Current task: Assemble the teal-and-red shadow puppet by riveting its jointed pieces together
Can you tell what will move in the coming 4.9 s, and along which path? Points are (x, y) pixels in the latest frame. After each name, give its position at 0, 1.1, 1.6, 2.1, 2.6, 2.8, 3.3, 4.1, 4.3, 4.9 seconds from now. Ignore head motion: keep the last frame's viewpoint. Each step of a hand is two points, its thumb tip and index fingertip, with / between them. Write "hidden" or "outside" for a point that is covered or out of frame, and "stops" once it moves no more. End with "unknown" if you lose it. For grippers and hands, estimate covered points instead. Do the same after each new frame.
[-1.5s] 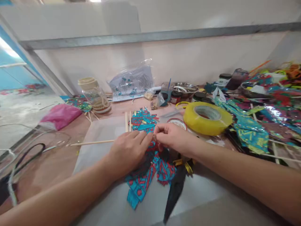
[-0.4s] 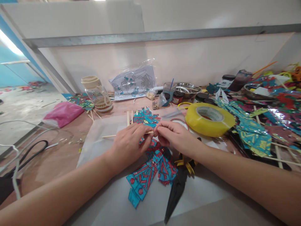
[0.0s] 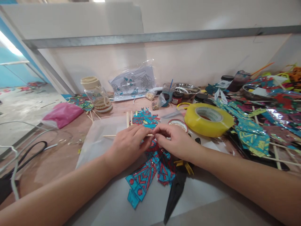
thin wooden stick: (114, 136) (114, 135) (114, 135) (114, 136) (114, 136) (114, 135) (115, 134) (113, 138) (109, 139) (108, 140)
left hand: (151, 136)/(150, 136) (151, 138)/(151, 137) (151, 138)/(152, 138) (151, 138)/(152, 136) (152, 139)/(152, 134) (150, 138)/(152, 139) (149, 138)/(154, 137) (149, 138)/(153, 136) (147, 141)/(152, 136) (146, 142)/(152, 138)
right hand: (158, 137)/(153, 140) (158, 138)/(158, 144) (159, 134)/(158, 142) (158, 139)/(156, 142) (160, 137)/(160, 142) (161, 137)/(160, 143) (160, 139)/(164, 146) (160, 138)/(167, 145) (159, 138)/(164, 145) (158, 141)/(162, 147)

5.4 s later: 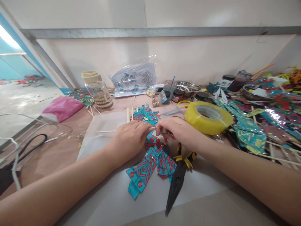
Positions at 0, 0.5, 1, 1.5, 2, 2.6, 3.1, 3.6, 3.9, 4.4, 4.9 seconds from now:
left hand: (152, 130)/(150, 131) (152, 132)/(151, 131) (152, 132)/(151, 130) (153, 131)/(150, 130) (154, 132)/(151, 132) (151, 132)/(149, 133) (152, 129)/(150, 129) (152, 129)/(151, 127) (153, 131)/(153, 130) (154, 134)/(153, 134) (151, 136)/(154, 136)
right hand: (161, 126)/(160, 137) (160, 131)/(160, 136) (160, 130)/(158, 135) (159, 131)/(158, 131) (160, 131)/(159, 133) (159, 129)/(160, 134) (169, 133)/(167, 132) unknown

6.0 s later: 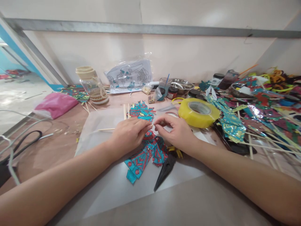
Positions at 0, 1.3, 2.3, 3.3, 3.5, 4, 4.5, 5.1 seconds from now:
thin wooden stick: (112, 130) (113, 125) (115, 126) (121, 123) (119, 124) (119, 124) (118, 124) (113, 128)
left hand: (150, 128)/(149, 127) (149, 131)/(149, 129) (150, 134)/(151, 132) (151, 133)/(154, 133) (151, 133)/(153, 133) (151, 133)/(153, 133) (149, 133)/(153, 134) (149, 134)/(150, 134)
right hand: (157, 126)/(155, 127) (155, 130)/(154, 130) (157, 134)/(155, 136) (161, 135)/(160, 137) (160, 135)/(159, 138) (161, 135)/(159, 137) (160, 135)/(159, 137) (157, 135)/(158, 135)

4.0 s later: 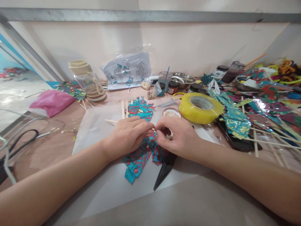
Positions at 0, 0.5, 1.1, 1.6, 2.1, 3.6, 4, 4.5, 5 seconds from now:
thin wooden stick: (115, 122) (115, 122) (109, 126) (113, 123) (110, 126) (110, 126) (109, 128) (109, 128) (66, 107)
left hand: (150, 131)/(152, 131) (148, 131)/(152, 131) (147, 132)/(149, 131) (148, 127)/(150, 126) (148, 132)/(150, 130) (147, 130)/(149, 132) (150, 126)/(149, 126) (148, 124)/(146, 125) (128, 116)/(123, 127)
right hand: (160, 133)/(159, 135) (159, 132)/(158, 135) (157, 133)/(158, 132) (158, 129)/(159, 130) (156, 133)/(158, 132) (157, 133)/(158, 131) (159, 123)/(158, 126) (178, 138)/(179, 136) (200, 163)/(174, 137)

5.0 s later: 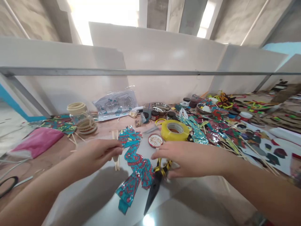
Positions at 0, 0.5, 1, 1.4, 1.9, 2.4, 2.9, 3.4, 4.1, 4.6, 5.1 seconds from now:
thin wooden stick: (75, 151) (61, 154) (92, 162) (97, 167) (99, 167) (100, 167) (101, 167) (104, 166) (107, 169) (106, 171) (110, 163)
yellow-and-black needle-nose pliers: (159, 177) (154, 167) (171, 147) (171, 149) (169, 156) (181, 142) (174, 161) (172, 158) (167, 157) (167, 158) (167, 160)
teal-and-red shadow puppet: (133, 158) (134, 154) (134, 148) stops
left hand: (121, 150)/(117, 159) (121, 148)/(116, 157) (133, 147)/(133, 151) (134, 152)/(139, 151) (132, 159)/(137, 155) (133, 159)/(137, 156) (135, 161)/(140, 155) (138, 166)/(142, 162) (141, 168)/(146, 162) (141, 168)/(145, 163) (139, 162)/(141, 159)
right hand: (172, 178)/(154, 162) (166, 173)/(157, 158) (183, 165)/(169, 163) (171, 159)/(169, 149) (174, 160)/(167, 154) (172, 150)/(171, 144) (174, 161)/(168, 153) (172, 159)/(171, 153) (168, 159)/(167, 151) (167, 159)/(168, 150) (163, 169)/(170, 160)

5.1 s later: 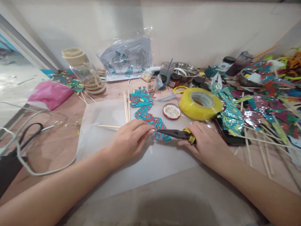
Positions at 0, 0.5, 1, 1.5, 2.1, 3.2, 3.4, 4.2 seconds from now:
thin wooden stick: (117, 127) (113, 128) (110, 133) (110, 133) (110, 134) (111, 132) (111, 129) (110, 133)
yellow-and-black needle-nose pliers: (183, 135) (186, 140) (183, 139) (195, 136) stops
right hand: (178, 143)/(187, 135) (180, 147)/(189, 143) (179, 144)/(187, 138) (197, 150)/(193, 149) (159, 128)/(157, 130) (159, 132)/(158, 134) stops

